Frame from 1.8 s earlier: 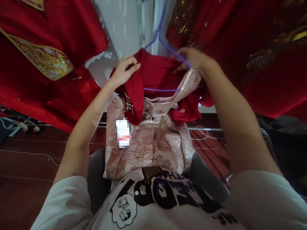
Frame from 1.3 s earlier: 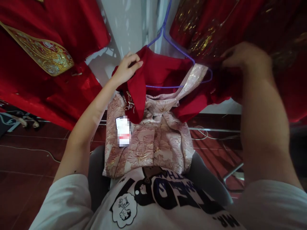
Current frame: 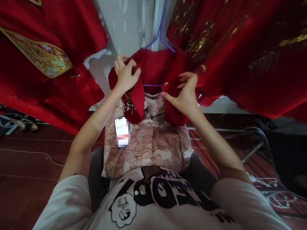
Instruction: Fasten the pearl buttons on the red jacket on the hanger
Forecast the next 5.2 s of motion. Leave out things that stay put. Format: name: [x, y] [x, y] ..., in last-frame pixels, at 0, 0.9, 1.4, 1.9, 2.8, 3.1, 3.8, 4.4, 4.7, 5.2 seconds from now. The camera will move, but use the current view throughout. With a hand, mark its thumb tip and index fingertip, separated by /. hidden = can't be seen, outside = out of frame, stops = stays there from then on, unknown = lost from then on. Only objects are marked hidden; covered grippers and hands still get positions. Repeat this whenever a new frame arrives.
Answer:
red jacket with pearl buttons: [153, 75] [154, 75] [153, 75] [153, 74] [152, 75] [151, 81] [148, 79] stops
left hand: [145, 69]/[138, 69] [150, 80]/[148, 80] [147, 86]/[146, 81] [150, 89]/[151, 87] [150, 92]/[155, 90] [134, 96]/[140, 96] [133, 104]/[137, 96] [131, 102]/[135, 96] [132, 101]/[135, 96] [131, 100]/[133, 97]
right hand: [162, 93]/[175, 72] [150, 87]/[155, 78] [149, 88]/[153, 78] [152, 86]/[155, 78] [149, 94]/[154, 78] [169, 98]/[173, 86] [140, 100]/[144, 88] [136, 99]/[139, 90] [138, 99]/[139, 90] [137, 97]/[136, 91]

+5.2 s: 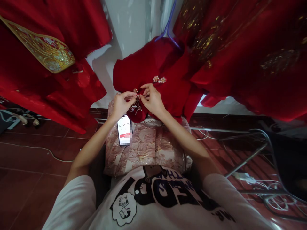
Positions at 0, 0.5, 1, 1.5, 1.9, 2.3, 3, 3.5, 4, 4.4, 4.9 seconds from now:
left hand: [135, 97]/[136, 95] [138, 109]/[142, 107] [137, 113]/[141, 110] [137, 114]/[139, 112] [142, 114]/[140, 111] [142, 114]/[142, 111] [141, 112]/[143, 110] [140, 112]/[142, 111] [141, 112]/[142, 109] [142, 112]/[143, 111] [142, 112]/[142, 112]
right hand: [141, 95]/[140, 89] [151, 105]/[151, 104] [156, 112]/[154, 111] [150, 118]/[149, 115] [150, 117]/[152, 114] [148, 114]/[142, 108] [146, 109]/[141, 100] [145, 110]/[141, 105] [152, 101]/[149, 100] [156, 98]/[153, 97] [155, 100]/[151, 100]

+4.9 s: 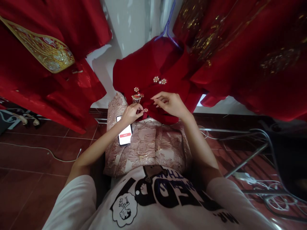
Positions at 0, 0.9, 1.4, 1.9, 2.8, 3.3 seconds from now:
red jacket with pearl buttons: [154, 81] [154, 82] [155, 82] [159, 76] [155, 70] [156, 67]
pink brocade garment: [150, 133] [150, 133] [150, 133] [150, 133] [150, 133] [154, 111]
left hand: [142, 111]/[142, 112] [138, 95]/[139, 97] [140, 95]/[140, 100] [160, 87]/[159, 81] [159, 82]/[154, 83] [127, 76]/[124, 74]
right hand: [155, 100]/[151, 100] [154, 123]/[152, 116] [147, 112]/[149, 107] [166, 94]/[168, 92] [164, 58]/[158, 55] [168, 78]/[184, 67]

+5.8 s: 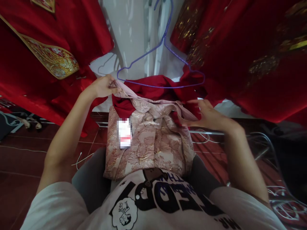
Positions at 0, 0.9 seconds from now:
left hand: [121, 90]/[117, 84] [145, 97]/[145, 96]
right hand: [184, 122]/[188, 108] [215, 90]/[214, 87]

